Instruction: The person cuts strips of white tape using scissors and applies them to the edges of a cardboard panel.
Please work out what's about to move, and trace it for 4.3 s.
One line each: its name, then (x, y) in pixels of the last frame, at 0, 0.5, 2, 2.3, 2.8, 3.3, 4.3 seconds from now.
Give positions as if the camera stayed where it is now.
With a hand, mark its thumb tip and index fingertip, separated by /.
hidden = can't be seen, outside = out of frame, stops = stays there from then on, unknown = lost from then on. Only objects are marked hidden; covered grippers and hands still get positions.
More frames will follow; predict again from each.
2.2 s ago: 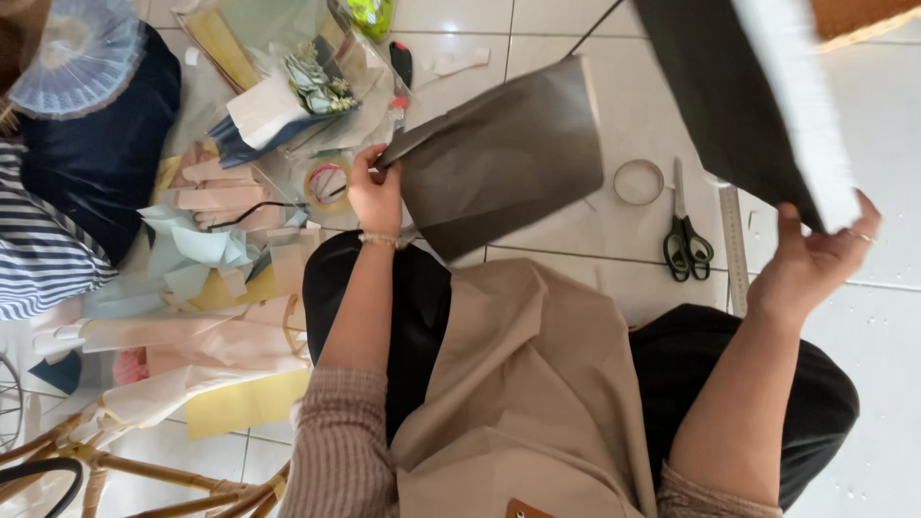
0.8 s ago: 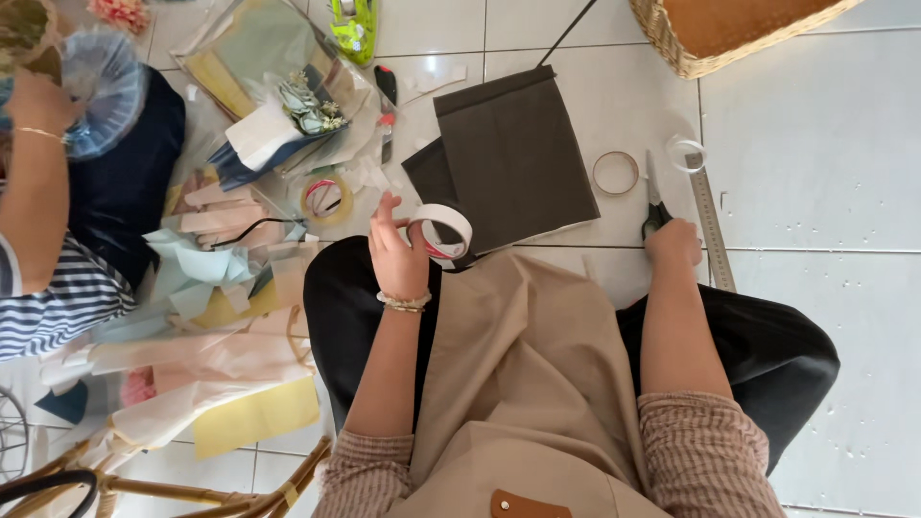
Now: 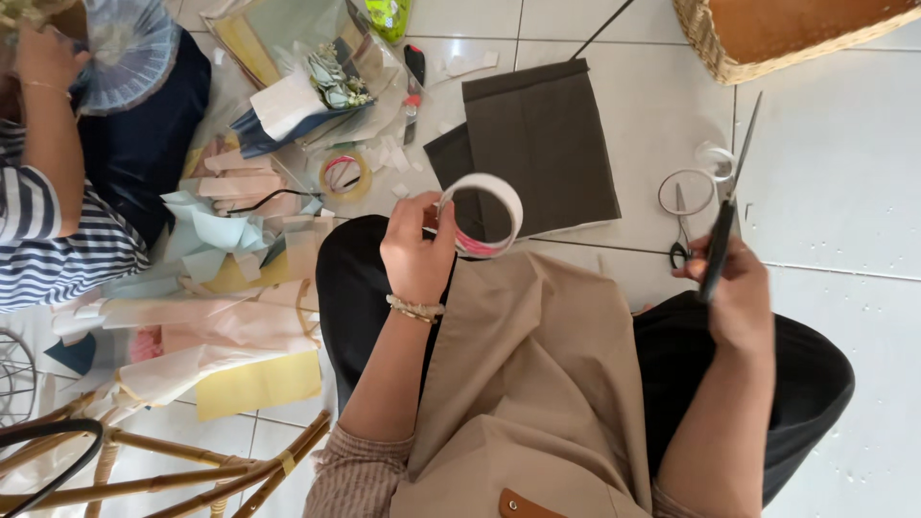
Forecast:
white tape roll: (481, 216) (532, 228) (596, 263) (582, 263) (569, 273) (514, 322) (521, 369)
large black and green scissors: (727, 210) (630, 247) (642, 230) (650, 223) (625, 229) (524, 269) (529, 343)
left hand: (446, 204)/(440, 198) (538, 239)/(538, 244) (566, 279)/(565, 234) (581, 292)/(569, 225) (552, 273)/(561, 282) (526, 358)/(505, 298) (504, 385)/(510, 346)
right hand: (684, 260)/(694, 248) (553, 289)/(586, 279) (625, 245)/(609, 239) (612, 243)/(600, 243) (577, 261)/(599, 257) (530, 315)/(526, 302) (536, 380)/(539, 369)

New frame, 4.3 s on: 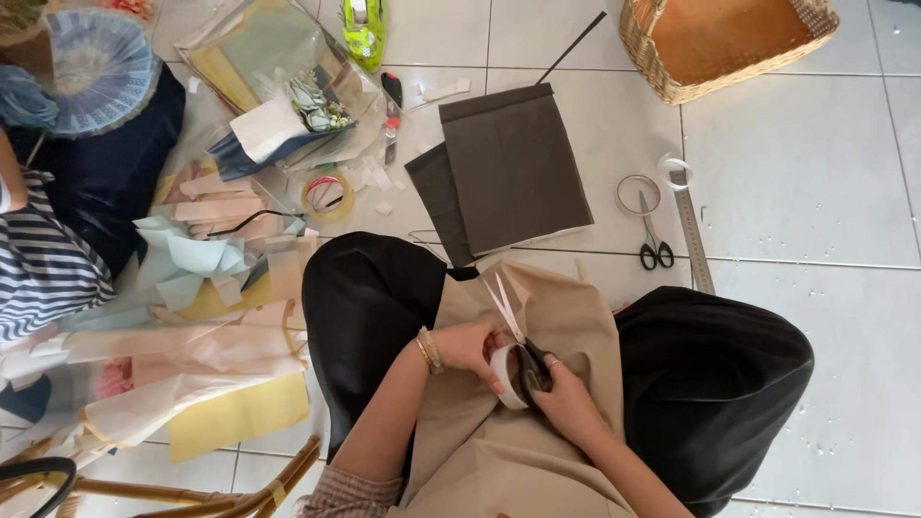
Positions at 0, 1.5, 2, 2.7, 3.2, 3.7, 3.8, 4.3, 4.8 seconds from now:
white tape roll: (514, 376) (521, 396) (518, 393) (508, 368) (522, 380) (524, 373) (525, 374) (526, 362) (586, 263)
large black and green scissors: (522, 345) (519, 357) (519, 359) (557, 363) (549, 362) (566, 350) (571, 343) (565, 341) (599, 233)
left hand: (499, 391)/(501, 354) (507, 398)/(498, 367) (506, 401)/(506, 377) (494, 331)/(481, 324) (485, 318)/(474, 312) (487, 288)/(475, 249) (490, 286)/(476, 248) (484, 270)/(459, 265) (489, 232)/(484, 219)
right hand: (528, 385)/(530, 375) (523, 405)/(519, 379) (523, 403)/(522, 385) (532, 402)/(536, 388) (529, 406)/(533, 376) (536, 393)/(541, 372) (539, 391)/(544, 369) (538, 382)/(547, 362) (579, 270)/(595, 267)

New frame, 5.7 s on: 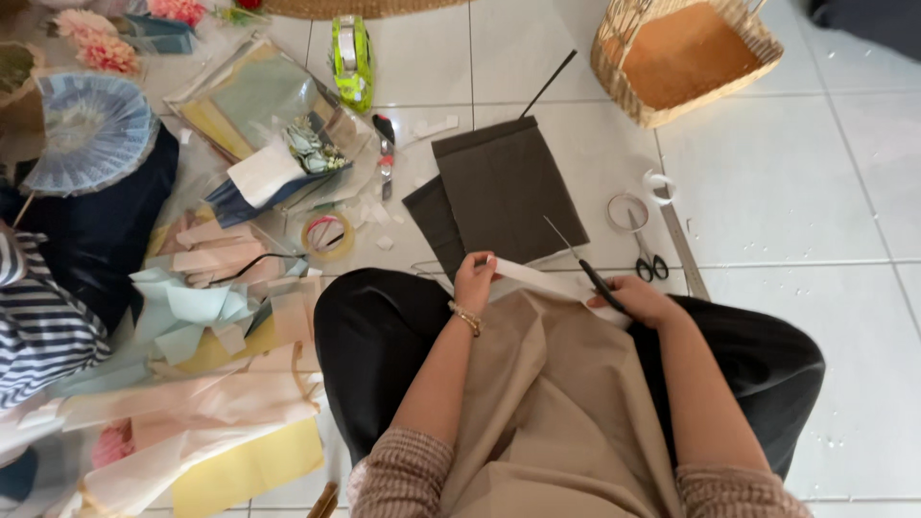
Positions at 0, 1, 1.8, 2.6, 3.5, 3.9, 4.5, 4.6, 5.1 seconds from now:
large black and green scissors: (587, 269) (603, 283) (568, 331) (498, 296) (487, 291) (489, 291) (489, 292) (490, 290) (497, 283)
left hand: (494, 258)/(493, 253) (470, 241)/(467, 239) (456, 240)/(453, 235) (454, 244)/(452, 242) (461, 252)/(454, 243) (477, 275)/(458, 242) (487, 272)/(457, 243) (488, 272)/(456, 242) (481, 268)/(448, 243)
right hand: (584, 301)/(591, 300) (580, 302)/(577, 302) (573, 343)/(544, 373) (493, 313)/(482, 350) (484, 303)/(468, 343) (483, 304)/(469, 343) (481, 307)/(473, 346) (487, 304)/(475, 345) (512, 295)/(478, 334)

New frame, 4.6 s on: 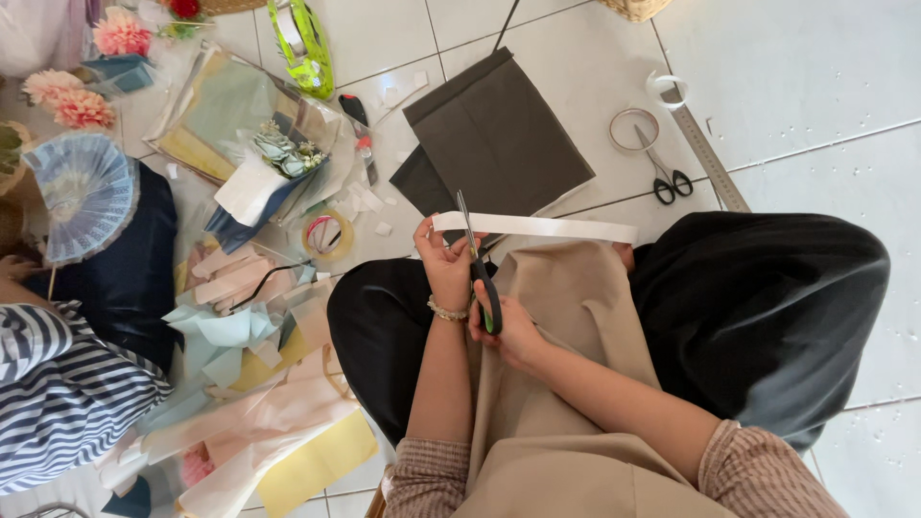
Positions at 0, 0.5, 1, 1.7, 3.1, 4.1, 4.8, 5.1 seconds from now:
white tape roll: (610, 237) (608, 235) (603, 237) (608, 234) (604, 228) (609, 220) (617, 217) (616, 219)
large black and green scissors: (476, 262) (482, 253) (510, 232) (516, 286) (499, 263) (531, 261) (601, 276) (566, 290)
short white tape piece: hidden (446, 219) (437, 213) (431, 212) (429, 212) (388, 216) (532, 153) (502, 156)
short white tape piece: hidden hidden hidden hidden hidden (438, 228) (546, 168) (511, 180)
left hand: (475, 240)/(434, 218) (466, 238)/(426, 221) (457, 235)/(416, 218) (458, 232)/(418, 219) (469, 241)/(416, 221) (433, 237)/(378, 236) (534, 197)/(553, 172) (527, 190)/(522, 177)
right hand: (476, 278)/(473, 321) (499, 262)/(475, 310) (521, 239)/(492, 284) (521, 302)/(506, 342) (495, 278)/(490, 318) (517, 287)/(519, 299) (597, 297)/(576, 321) (570, 303)/(558, 340)

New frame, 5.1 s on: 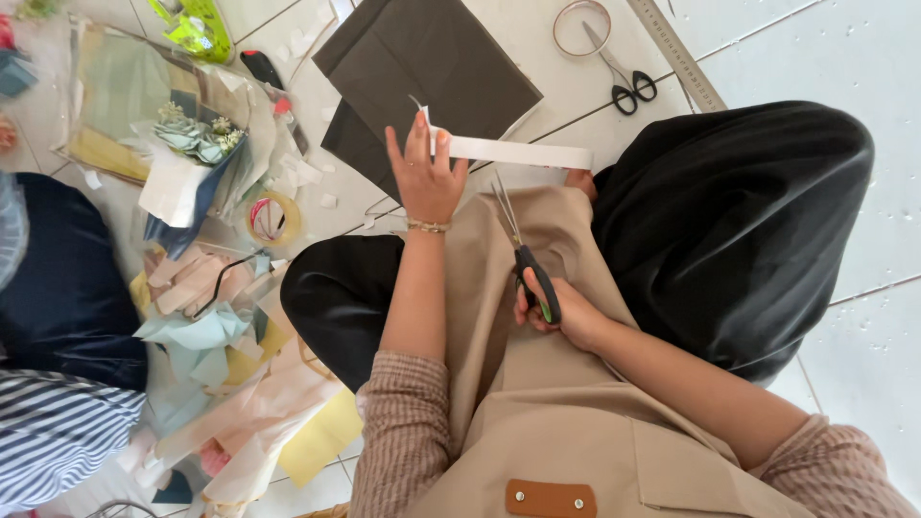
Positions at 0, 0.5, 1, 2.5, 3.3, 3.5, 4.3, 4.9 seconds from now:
large black and green scissors: (521, 252) (534, 237) (527, 241) (497, 211) (482, 208) (480, 210) (483, 215) (593, 196)
short white tape piece: (420, 109) (416, 113) (440, 99) (393, 123) (371, 133) (370, 137) (317, 165) (456, 104)
short white tape piece: (437, 137) (444, 117) (464, 109) (439, 123) (415, 128) (410, 131) (349, 149) (488, 109)
short white tape piece: hidden hidden hidden hidden hidden hidden (402, 168) (446, 133)
left hand: (462, 142)/(445, 133) (479, 172)/(447, 116) (476, 136)/(467, 105) (440, 132)/(380, 121) (449, 156)/(359, 135) (447, 156)/(357, 138) (394, 165)/(306, 178) (505, 153)/(496, 108)
right hand: (526, 266)/(520, 306) (537, 253)/(525, 295) (528, 254)/(522, 296) (491, 225)/(489, 269) (477, 228)/(478, 267) (477, 229)/(477, 269) (477, 237)/(480, 276) (576, 221)/(555, 251)

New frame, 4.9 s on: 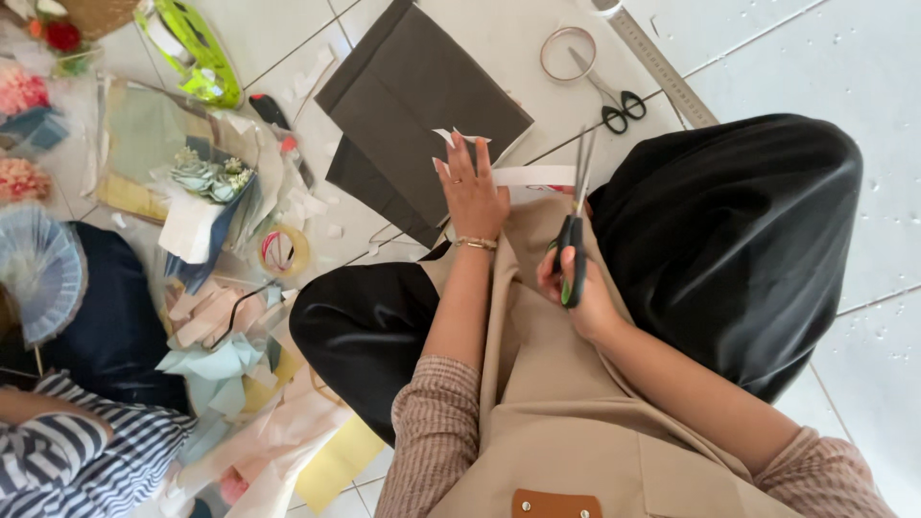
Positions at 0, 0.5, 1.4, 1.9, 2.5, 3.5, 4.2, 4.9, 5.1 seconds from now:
black-covered white panel: (423, 101) (423, 101) (423, 101) (423, 101) (423, 101) (418, 118) (409, 117) (401, 105) (421, 180)
large black and green scissors: (576, 220) (527, 254) (500, 220) (504, 199) (601, 46) (575, 95) (575, 95) (575, 95) hidden
short white tape piece: (443, 137) (443, 125) (420, 130) (329, 154) (287, 183) (294, 165) (279, 189) (168, 267) (121, 278)
short white tape piece: (475, 140) (478, 133) (454, 138) (362, 151) (318, 182) (322, 163) hidden hidden hidden
short white tape piece: (436, 164) (432, 156) (405, 164) hidden hidden (296, 216) hidden hidden hidden
short white tape piece: hidden hidden hidden (403, 180) (352, 199) (345, 189) (336, 189) (249, 265) (228, 291)
left hand: (495, 179)/(481, 139) (474, 165)/(485, 132) (454, 169)/(460, 136) (382, 181)/(366, 149) (339, 192)/(280, 187) (292, 197)/(290, 172) (338, 188)/(283, 182) (226, 261)/(176, 266) (202, 300)/(140, 268)
right hand: (563, 244)/(545, 273) (523, 266)/(519, 313) (496, 233)/(497, 277) (501, 213)/(496, 256) (605, 69)/(647, 32) (465, 142)/(496, 118) (463, 140)/(480, 118) (502, 93)/(446, 65) (500, 128)/(441, 124)

